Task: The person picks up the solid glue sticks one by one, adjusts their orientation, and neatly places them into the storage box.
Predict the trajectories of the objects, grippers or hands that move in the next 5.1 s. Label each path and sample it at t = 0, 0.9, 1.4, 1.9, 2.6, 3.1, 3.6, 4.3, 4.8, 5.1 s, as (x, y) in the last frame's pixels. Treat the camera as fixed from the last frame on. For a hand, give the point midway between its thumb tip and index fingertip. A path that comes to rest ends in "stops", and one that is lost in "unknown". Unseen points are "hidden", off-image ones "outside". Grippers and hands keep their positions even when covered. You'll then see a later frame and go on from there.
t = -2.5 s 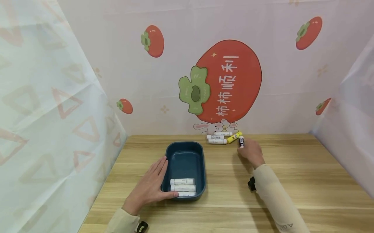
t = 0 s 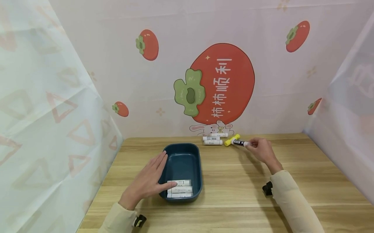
navy and white glue stick: (241, 143) (221, 150) (203, 160) (193, 164) (185, 167) (182, 167) (178, 171) (179, 176) stops
left hand: (168, 169) (183, 159) (193, 163) (185, 167) (176, 170) (168, 177) stops
right hand: (245, 145) (228, 152) (211, 161) (201, 165) (188, 168) (186, 168) (180, 172) (180, 176) (181, 177) (181, 173)

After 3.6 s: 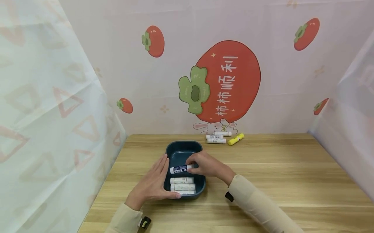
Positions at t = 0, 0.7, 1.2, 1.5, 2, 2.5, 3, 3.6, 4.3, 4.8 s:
right hand: (184, 169) (183, 174) (185, 175) (185, 171) (198, 155) (218, 145) (230, 142) (229, 142) (234, 144) (240, 143)

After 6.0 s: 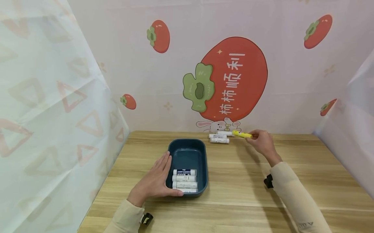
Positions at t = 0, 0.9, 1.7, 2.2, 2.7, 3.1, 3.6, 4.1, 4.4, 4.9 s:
yellow glue stick: (243, 135) (220, 139) (194, 152) (187, 159) (186, 163) (185, 164) (185, 165) stops
right hand: (245, 137) (224, 141) (199, 153) (191, 159) (188, 162) (187, 164) (189, 166) (190, 168) (190, 169) (190, 163)

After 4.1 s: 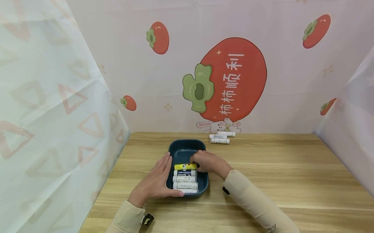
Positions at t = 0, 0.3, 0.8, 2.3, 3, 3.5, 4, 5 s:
white glue stick: (220, 140) (220, 140) (220, 140) (220, 141) (220, 140) (219, 140) (220, 139) (228, 137)
right hand: (190, 169) (191, 169) (191, 163) (226, 143) (225, 145) (223, 145) (224, 140) (232, 137)

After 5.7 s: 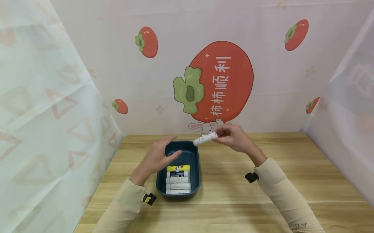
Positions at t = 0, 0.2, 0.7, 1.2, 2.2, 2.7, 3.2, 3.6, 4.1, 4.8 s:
white glue stick: (205, 139) (199, 144) (192, 151) (190, 151) (186, 136) (178, 135) (182, 134) (181, 146) (179, 157) (180, 159)
left hand: (177, 145) (183, 147) (188, 155) (187, 154) (182, 139) (176, 138) (164, 155) (164, 165) (166, 170) unknown
right hand: (210, 138) (205, 142) (198, 150) (196, 150) (181, 149) (181, 146) (189, 141) (188, 150) (184, 157) (184, 159)

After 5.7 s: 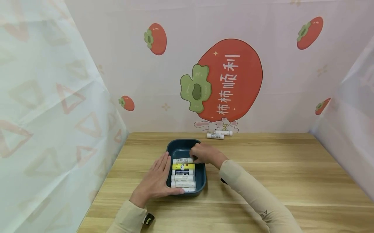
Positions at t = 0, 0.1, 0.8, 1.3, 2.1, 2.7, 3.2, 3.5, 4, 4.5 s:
white glue stick: (216, 136) (216, 136) (216, 136) (216, 136) (216, 136) (215, 136) (217, 137) (219, 137) (228, 135) (234, 138)
right hand: (190, 163) (190, 163) (195, 146) (210, 137) (219, 137) (218, 140) (220, 141) (222, 140) (232, 138) (238, 141)

